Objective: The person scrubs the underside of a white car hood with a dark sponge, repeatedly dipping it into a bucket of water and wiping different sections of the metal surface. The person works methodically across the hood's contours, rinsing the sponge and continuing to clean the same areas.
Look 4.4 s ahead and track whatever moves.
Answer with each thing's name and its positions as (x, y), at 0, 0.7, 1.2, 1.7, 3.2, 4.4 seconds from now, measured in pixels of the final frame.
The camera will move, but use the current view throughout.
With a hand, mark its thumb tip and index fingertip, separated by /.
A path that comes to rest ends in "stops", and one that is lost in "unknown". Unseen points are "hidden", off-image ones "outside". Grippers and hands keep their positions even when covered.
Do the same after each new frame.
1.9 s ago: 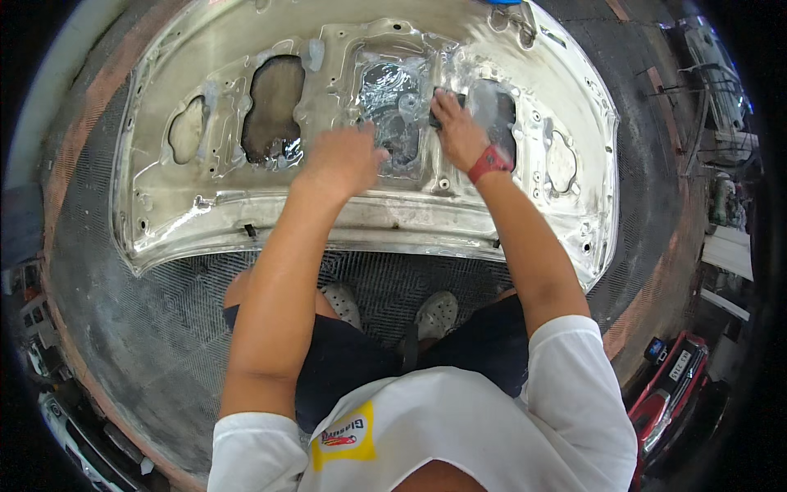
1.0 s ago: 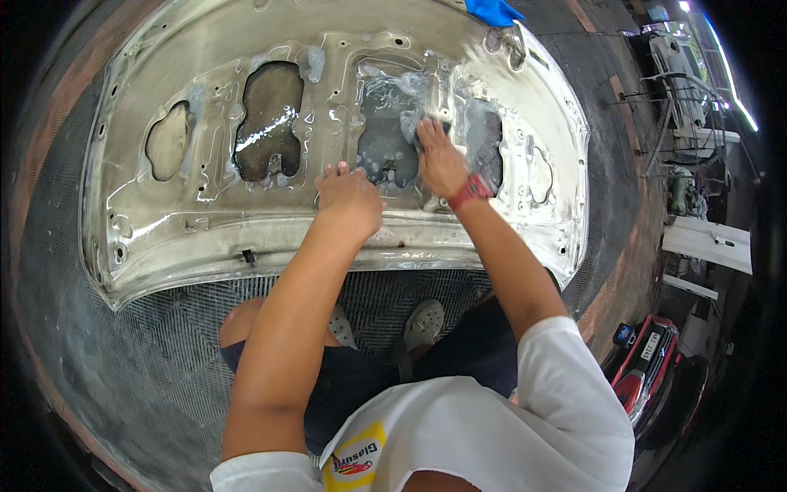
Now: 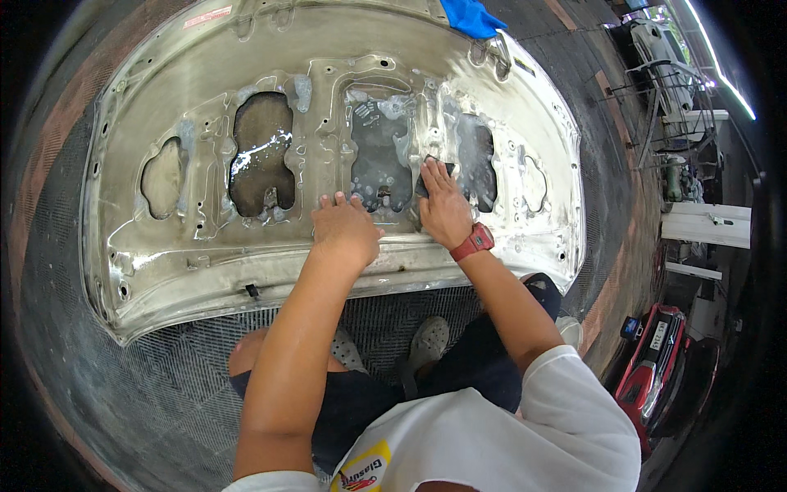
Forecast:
dark sponge: (434, 177) (425, 113) (423, 141) (432, 132) (426, 101) (437, 122)
right hand: (426, 196)/(427, 163) (413, 140)/(414, 109) (409, 164)/(413, 130) (418, 140)/(428, 113) (412, 112)/(418, 92) (428, 125)/(435, 108)

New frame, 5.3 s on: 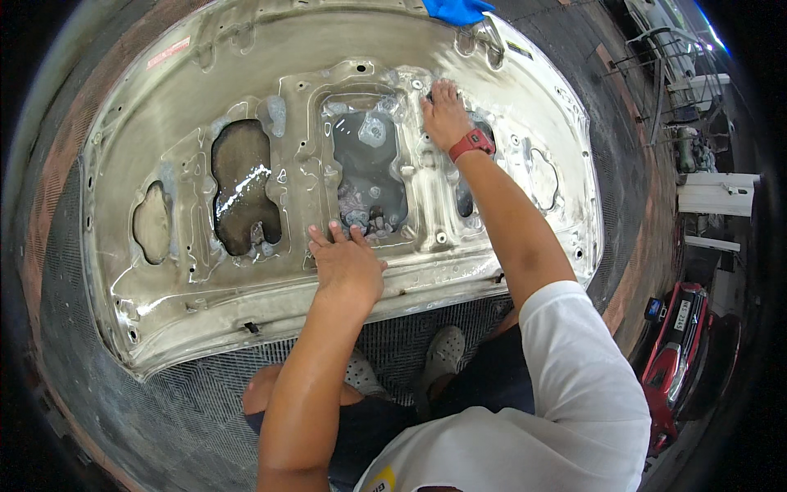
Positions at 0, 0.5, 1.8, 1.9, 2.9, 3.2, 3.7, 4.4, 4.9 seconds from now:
dark sponge: (439, 97) (463, 97) (411, 131) (403, 118) (454, 149) (428, 138) (419, 146) (423, 220) (465, 181)
right hand: (423, 100)/(438, 82) (453, 96)/(468, 84) (392, 148)/(388, 118) (397, 136)/(392, 106) (466, 144)/(454, 131) (414, 141)/(429, 126) (402, 155)/(421, 144) (415, 219)/(425, 197) (458, 181)/(462, 167)

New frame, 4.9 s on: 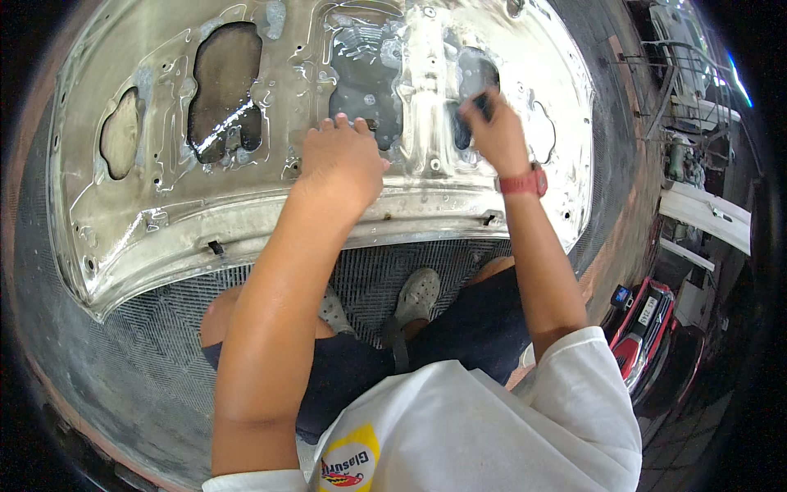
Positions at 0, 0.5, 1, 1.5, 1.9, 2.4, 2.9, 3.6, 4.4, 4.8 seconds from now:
dark sponge: (471, 117) (436, 95) (446, 97) (402, 86) (413, 100) (417, 114) (409, 52) (428, 150) (482, 163) (450, 168)
left hand: (380, 162)/(355, 122) (387, 161)/(366, 121) (405, 162)/(382, 122) (405, 73)/(408, 57) (421, 113)/(420, 87) (408, 140)/(431, 105) (411, 63)/(424, 34) (413, 169)/(438, 150) (482, 186)/(485, 157) (461, 181)/(459, 157)
right hand: (465, 115)/(470, 102) (434, 119)/(432, 80) (445, 111)/(436, 90) (532, 92)/(529, 78) (605, 120)/(591, 107) (611, 129)/(598, 116) (610, 129)/(594, 112) (590, 107)/(579, 95) (609, 123)/(598, 111) (605, 127)/(596, 114)

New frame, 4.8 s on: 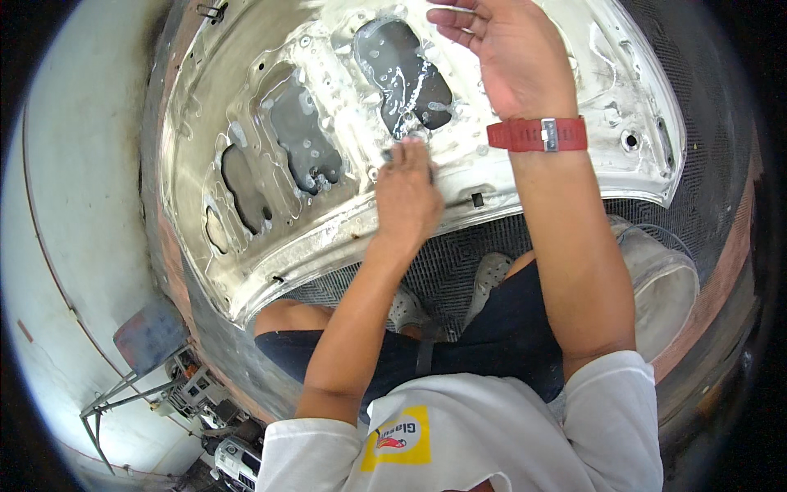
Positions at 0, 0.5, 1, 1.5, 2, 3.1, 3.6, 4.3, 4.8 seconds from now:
dark sponge: (407, 161) (393, 148) (417, 140) (391, 125) (397, 117) (390, 134) (411, 136) (427, 143) (430, 159)
left hand: (425, 168)/(418, 141) (395, 148)/(390, 126) (426, 138)/(411, 139) (405, 114)/(393, 116) (407, 111)/(396, 117) (401, 120)/(390, 122) (420, 129)/(405, 130) (435, 140)/(423, 137) (474, 188)/(450, 146)

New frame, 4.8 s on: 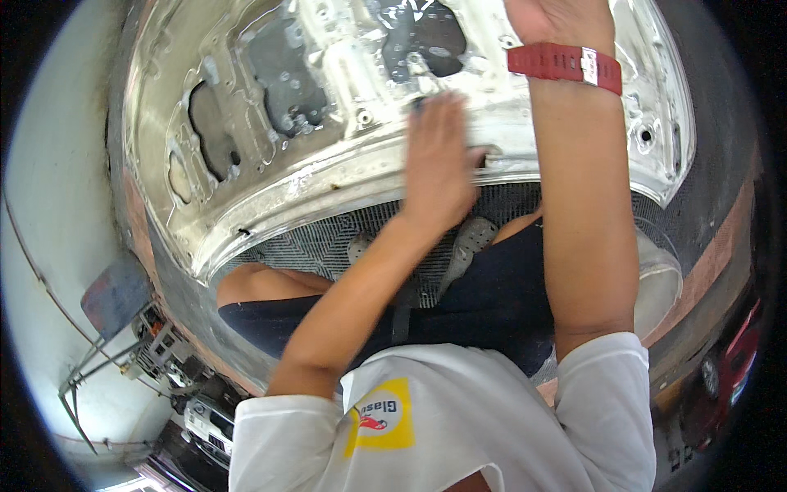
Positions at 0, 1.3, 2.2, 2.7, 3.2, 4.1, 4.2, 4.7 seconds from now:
dark sponge: (430, 109) (296, 33) (673, 258) (706, 323) (405, 100) (461, 123) (327, 162) (410, 139)
left hand: (475, 147)/(456, 98) (227, 87)/(292, 39) (419, 171)/(418, 114) (482, 174)/(498, 124) (321, 152)/(325, 114) (174, 150)/(163, 138) (173, 151)/(162, 139) (167, 157)/(156, 143)
right hand: outside (264, 94)/(312, 15) (606, 239)/(601, 236) (721, 286)/(713, 280) (406, 102)/(393, 90) (453, 153)/(434, 106) (343, 189)/(312, 156) (419, 178)/(380, 143)

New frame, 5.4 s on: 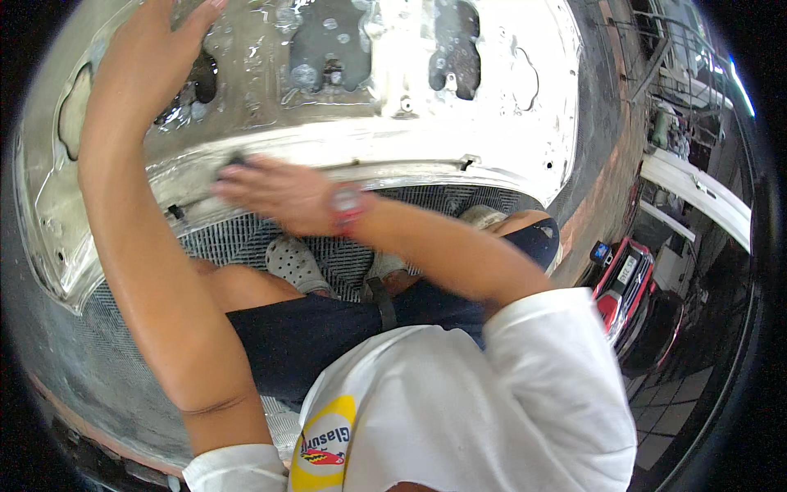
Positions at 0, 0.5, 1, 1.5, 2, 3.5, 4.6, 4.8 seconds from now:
dark sponge: (237, 172) (302, 163) (326, 165) (463, 175) (479, 186) (542, 258) (209, 179) (456, 149)
left hand: (212, 7)/outside (240, 3)/outside (186, 28)/(157, 1) outside (520, 149)/(525, 113) (415, 204)/(397, 163) (187, 87)/(164, 62) (186, 67)/(164, 45)
right hand: (293, 207)/(243, 191) (340, 200)/(290, 185) (354, 199)/(303, 187) (448, 203)/(422, 179) (469, 220)/(463, 185) (545, 244)/(539, 244) (221, 223)/(198, 175) (405, 150)/(433, 119)

